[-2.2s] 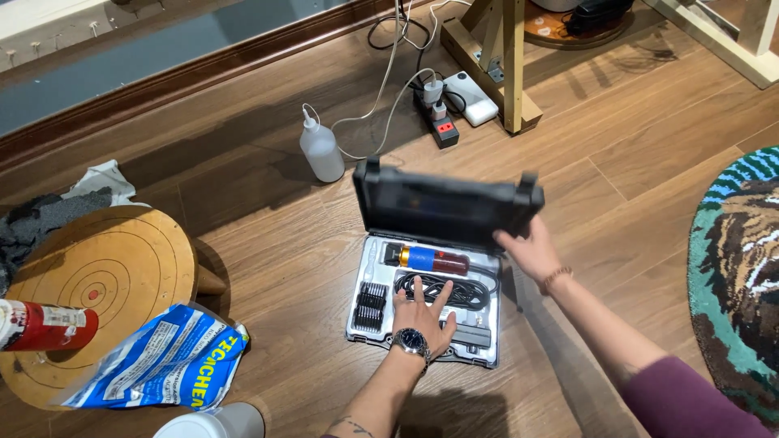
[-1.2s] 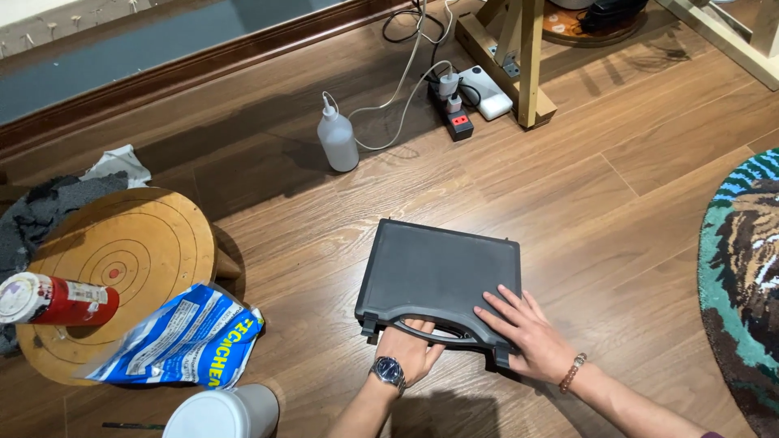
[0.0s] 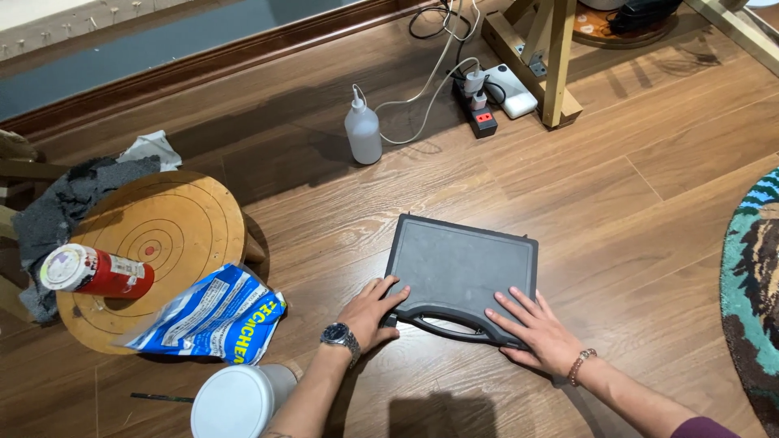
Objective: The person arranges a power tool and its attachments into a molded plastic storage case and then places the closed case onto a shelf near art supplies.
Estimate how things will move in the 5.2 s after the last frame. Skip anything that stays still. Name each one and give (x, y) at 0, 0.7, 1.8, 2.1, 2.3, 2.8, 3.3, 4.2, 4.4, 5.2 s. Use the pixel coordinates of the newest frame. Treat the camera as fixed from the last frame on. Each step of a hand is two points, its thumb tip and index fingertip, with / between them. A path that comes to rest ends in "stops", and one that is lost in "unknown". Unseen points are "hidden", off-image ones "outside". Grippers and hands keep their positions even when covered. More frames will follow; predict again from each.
black plastic tool case: (463, 277) (459, 276) (236, 182) (197, 150) (205, 142) (272, 157) (341, 199) (445, 240) (441, 246) (428, 261)
blue printed plastic bag: (219, 319) (219, 319) (219, 319) (219, 319) (219, 319) (219, 319) (210, 319) (284, 305) (300, 352) (323, 300)
round wooden stool: (152, 253) (152, 253) (152, 253) (152, 253) (152, 253) (154, 249) (130, 266) stops
left hand: (390, 320)/(406, 285) (410, 297)/(385, 292) (107, 223)/(167, 243) (12, 291)/(7, 282) (96, 285)/(63, 286) (87, 315)/(65, 328) (166, 341)/(151, 321) (264, 297)/(244, 300) (270, 343)/(254, 340) (246, 397)/(246, 377)
right hand: (502, 352)/(488, 312) (524, 294)/(537, 290) (384, 151)/(377, 153) (305, 124)/(310, 133) (301, 124)/(310, 129) (354, 152)/(358, 155) (414, 187)/(412, 193) (505, 244)/(504, 257) (499, 254)/(518, 254) (359, 318)/(360, 320)

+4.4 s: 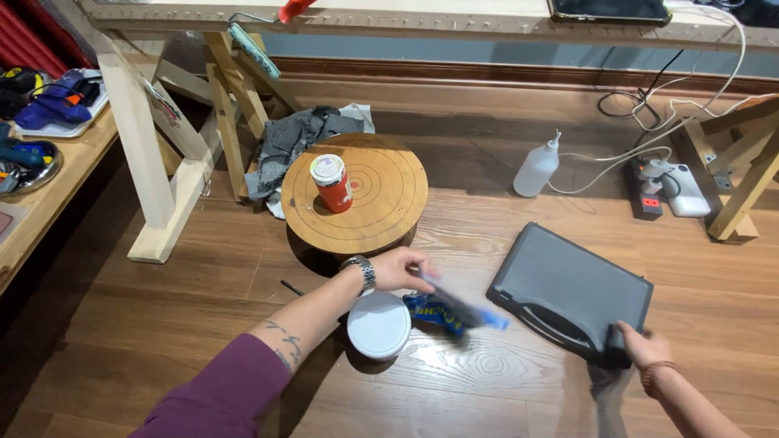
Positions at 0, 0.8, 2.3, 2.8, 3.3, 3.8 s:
blue printed plastic bag: (450, 309) (457, 285) (514, 354) (471, 351) (470, 333) (470, 333)
white lidded tub: (379, 325) (381, 329) (447, 289) (471, 292) stops
left hand: (428, 292)/(419, 283) (388, 323)/(373, 313) (440, 282)/(433, 269) (423, 267)/(434, 291) (416, 255)/(415, 272) (513, 259)/(494, 267)
right hand: (621, 325)/(637, 335) (480, 314)/(478, 316) (550, 353)/(536, 359) (514, 359)/(500, 336) (620, 318)/(635, 346) (620, 306)/(617, 330)

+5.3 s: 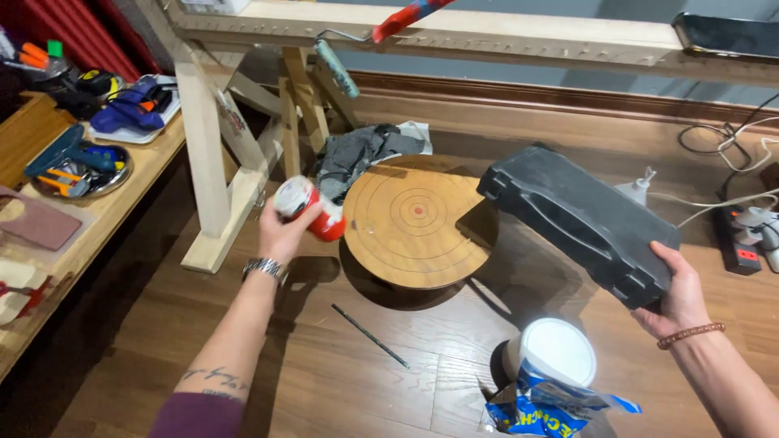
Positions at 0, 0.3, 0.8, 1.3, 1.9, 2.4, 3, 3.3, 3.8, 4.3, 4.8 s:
black plastic tool case: (578, 223) (562, 218) (557, 214) (559, 213) (564, 205) (535, 203) (441, 209) (420, 207) (418, 211) (425, 213) (295, 411)
red can with white lid: (309, 208) (272, 276) (271, 298) stops
round wooden stool: (420, 221) (420, 221) (420, 221) (420, 221) (420, 221) (420, 221) (420, 221) (420, 221) (420, 270) (430, 286) outside
left hand: (316, 211)/(292, 195) (288, 284)/(261, 270) (336, 227)/(330, 215) (413, 253)/(395, 228) (490, 275)/(493, 251) (454, 279)/(444, 255) (355, 238)/(350, 232) (363, 233)/(349, 231) (372, 223)/(355, 235) (359, 257)/(355, 250) outside
right hand: (656, 248)/(637, 247) (628, 239)/(613, 239) (622, 236)/(609, 239) (624, 236)/(618, 240) (628, 232)/(614, 233) (598, 225)/(588, 223) (494, 214)/(495, 229) (467, 214)/(494, 205) (467, 223)/(491, 227) (503, 226)/(502, 228) (408, 390)/(421, 354)

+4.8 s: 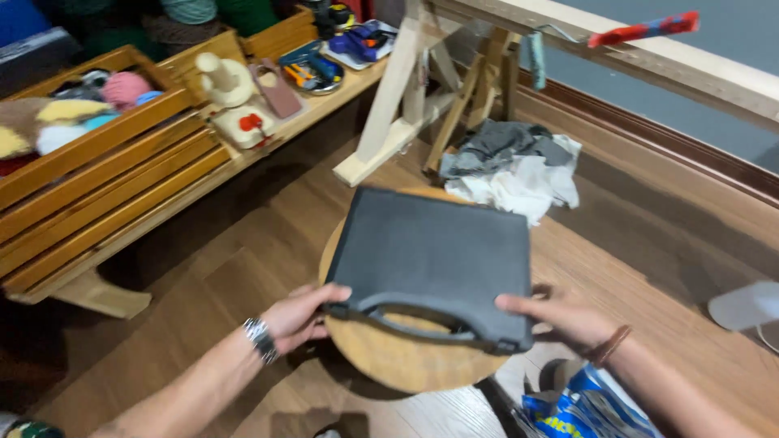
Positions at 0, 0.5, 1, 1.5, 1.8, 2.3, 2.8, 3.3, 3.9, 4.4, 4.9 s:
black plastic tool case: (432, 268) (271, 313) (233, 268) (242, 246) (240, 243) (311, 250) (332, 245) (312, 200) (278, 189) (275, 186) (304, 204)
round wooden stool: (416, 350) (266, 386) (232, 321) (234, 291) (227, 290) (189, 257) (182, 266) (179, 260) (158, 252) (160, 244) (169, 255)
left hand: (342, 294)/(348, 300) (210, 382)/(228, 380) (196, 339)/(205, 345) (209, 307)/(214, 313) (174, 308)/(215, 297) (191, 305)/(213, 301) (123, 305)/(151, 302) (156, 304)/(137, 307) (134, 296)/(141, 290) (142, 289)/(142, 289) (165, 318)/(158, 289)
right hand: (507, 303)/(513, 300) (328, 309)/(343, 299) (279, 241)/(302, 219) (290, 212)/(311, 209) (298, 213)/(316, 221) (372, 254)/(372, 262) (389, 259)/(385, 266) (340, 226)/(338, 233) (288, 199)/(289, 204) (277, 185)/(283, 190) (316, 214)/(311, 222)

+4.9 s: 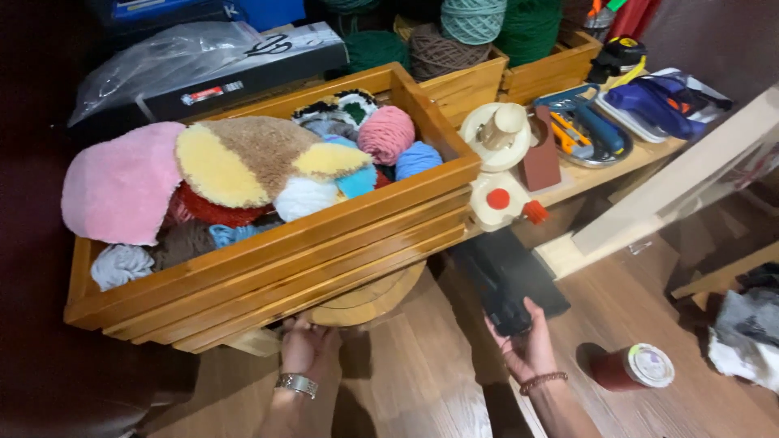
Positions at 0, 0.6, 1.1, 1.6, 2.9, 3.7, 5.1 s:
black plastic tool case: (509, 280) (492, 344) (454, 345) (468, 345) (490, 368) hidden hidden
red can with white lid: (634, 367) (634, 367) (634, 367) (634, 367) outside hidden hidden
thin black stick: outside outside (641, 411) (637, 395) outside hidden hidden
left hand: (321, 344)/(319, 306) (451, 351)/(448, 351) (442, 337)/(438, 326) (483, 342)/(466, 331) (518, 364)/(510, 350) unknown
right hand: (528, 302)/(507, 301) (528, 399)/(502, 399) (619, 400)/(636, 403) (627, 378)/(632, 375) (755, 429)/outside unknown

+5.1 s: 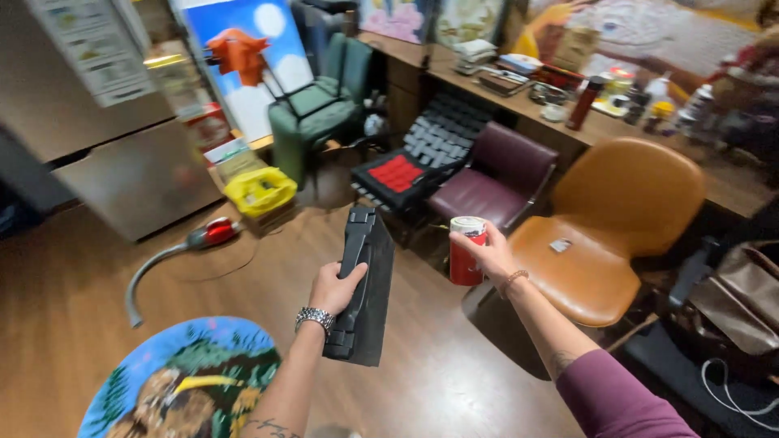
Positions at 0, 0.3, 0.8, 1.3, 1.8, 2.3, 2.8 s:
black plastic tool case: (362, 286) (390, 250) (447, 219) (503, 165) (518, 159) (508, 149) (524, 143)
red can with white lid: (466, 251) (482, 228) (541, 212) (600, 166) (680, 151) (667, 93) (650, 87)
left hand: (366, 269)/(356, 288) (399, 240)/(389, 247) (458, 209)/(449, 220) (510, 150)/(504, 165) (526, 145)/(520, 159) (507, 142)/(497, 157) (516, 140)/(510, 152)
right hand: (446, 237)/(464, 224) (467, 215)/(490, 207) (527, 217)/(553, 195) (599, 161)/(623, 152) (676, 159)/(711, 137) (670, 101)/(687, 81) (652, 95)/(661, 75)

